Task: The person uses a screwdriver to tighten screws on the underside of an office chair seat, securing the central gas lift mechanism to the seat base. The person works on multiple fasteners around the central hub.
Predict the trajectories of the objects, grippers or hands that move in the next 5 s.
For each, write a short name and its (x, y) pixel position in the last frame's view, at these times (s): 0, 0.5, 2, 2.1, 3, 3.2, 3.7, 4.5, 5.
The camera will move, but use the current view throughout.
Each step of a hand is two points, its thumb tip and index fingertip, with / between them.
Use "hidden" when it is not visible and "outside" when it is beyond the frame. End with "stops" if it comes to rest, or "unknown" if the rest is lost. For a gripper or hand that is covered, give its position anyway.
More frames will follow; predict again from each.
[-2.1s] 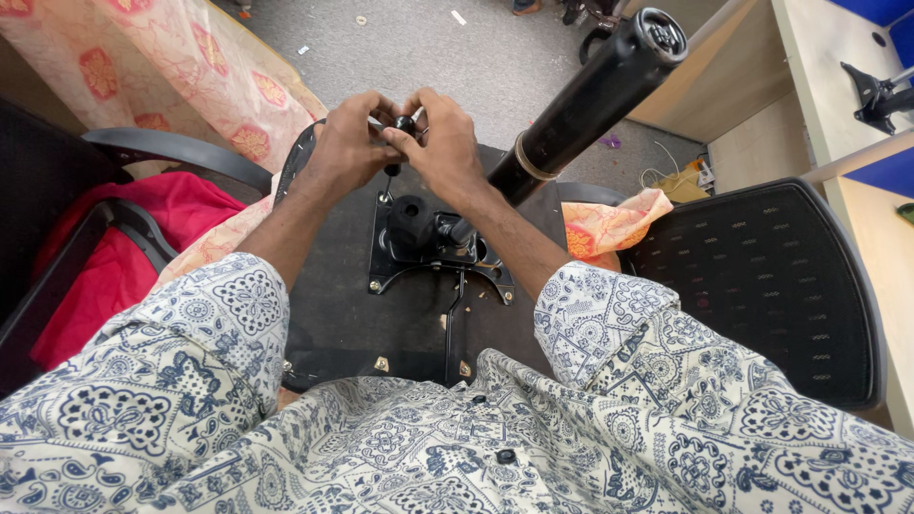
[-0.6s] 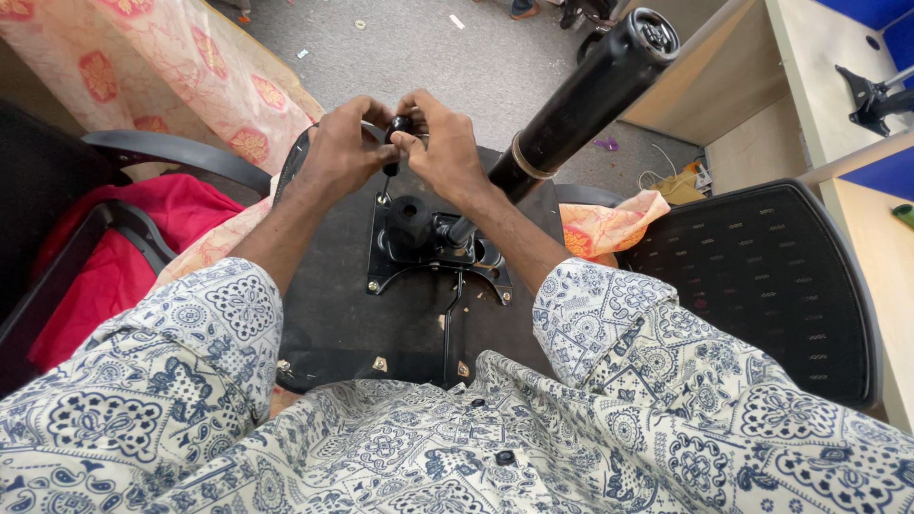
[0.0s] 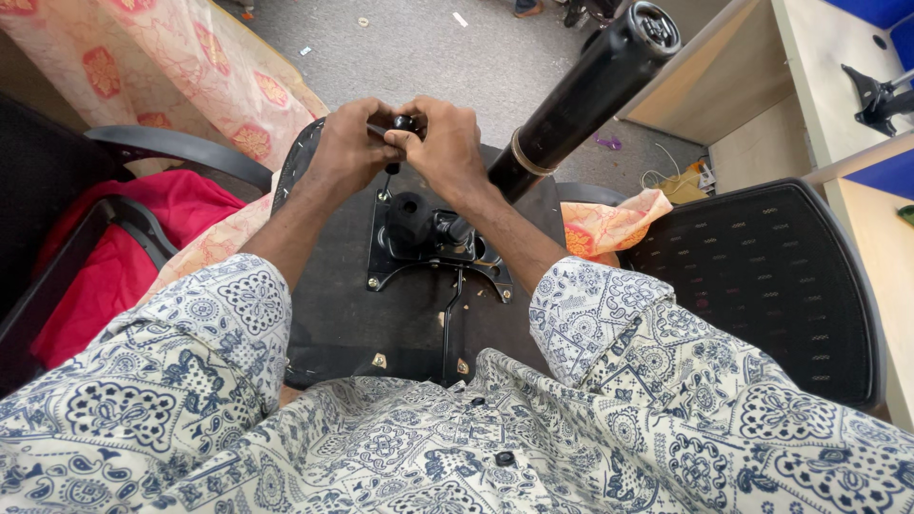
black-handled screwdriver: (398, 141) (396, 142) (501, 213) (507, 225) (457, 276) (449, 283) (464, 284) (526, 256) (518, 213)
left hand: (402, 151)/(393, 122) (401, 148)/(398, 122) (508, 209)/(487, 168) (504, 219)/(491, 192) (433, 290)/(431, 274) (431, 286)/(430, 274) (439, 298)/(435, 289) (440, 296)/(427, 290) (439, 299)/(426, 287)
right hand: (388, 134)/(397, 116) (382, 132)/(403, 123) (470, 226)/(512, 152) (490, 232)/(517, 167) (453, 283)/(453, 270) (446, 294)/(446, 283) (447, 293)/(447, 297) (501, 236)/(501, 239) (502, 219)/(505, 213)

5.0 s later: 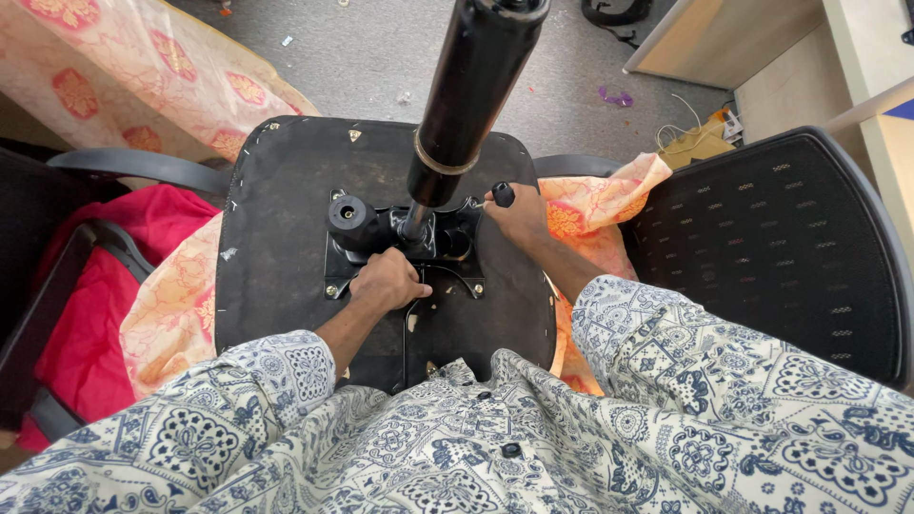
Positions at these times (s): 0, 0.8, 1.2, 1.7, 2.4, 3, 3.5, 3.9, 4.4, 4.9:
black-handled screwdriver: (504, 197) (488, 190) (485, 188) (491, 186) (508, 199) (521, 163) (523, 158) (522, 158) (522, 155) (513, 155)
left hand: (429, 294)/(417, 283) (431, 290)/(421, 282) (431, 290)/(421, 281) (432, 290)/(422, 281) (433, 290)/(419, 277) (471, 237)/(468, 220) (475, 243)/(476, 199) (468, 234)/(475, 198) stops
right hand: (487, 205)/(491, 199) (478, 199)/(484, 189) (475, 197)/(482, 187) (473, 199)/(489, 193) (481, 190)/(504, 182) (516, 151)/(538, 135) (518, 151)/(542, 133) (516, 150)/(540, 134) (515, 144)/(537, 126) (512, 138)/(519, 116)

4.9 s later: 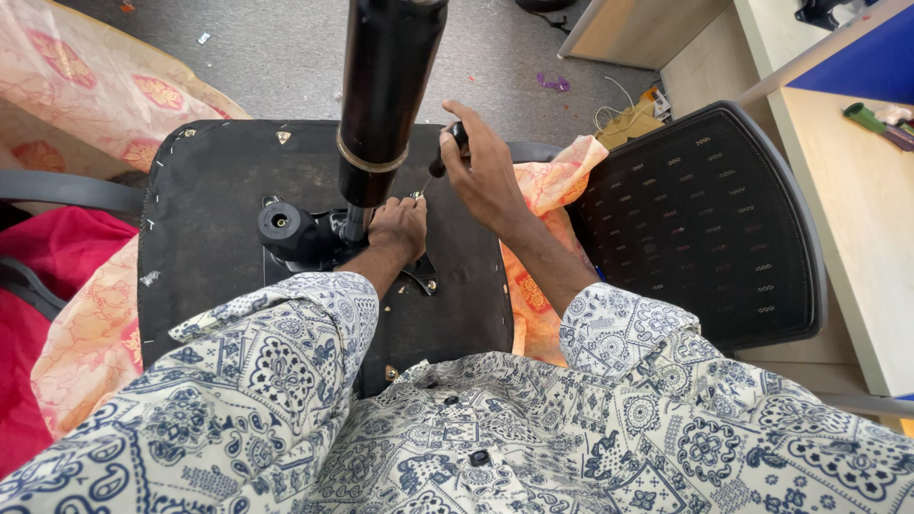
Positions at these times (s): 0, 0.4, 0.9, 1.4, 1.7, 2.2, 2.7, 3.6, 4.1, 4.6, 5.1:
black-handled screwdriver: (446, 154) (444, 147) (437, 143) (447, 135) (446, 138) (448, 139) (447, 136) stops
left hand: (415, 236)/(419, 199) (450, 182)/(423, 161) (452, 155)/(438, 130) (460, 150)/(444, 121) (468, 155)/(442, 125) (472, 153)/(444, 124) (453, 137)/(441, 126) (466, 151)/(448, 125) stops
right hand: (442, 136)/(449, 112) (423, 129)/(447, 122) (448, 124)/(445, 99) (457, 121)/(453, 94) (448, 130)/(455, 110) (443, 127)/(456, 111) (451, 127)/(460, 109) (460, 122)/(460, 106) (461, 126)/(464, 109) stops

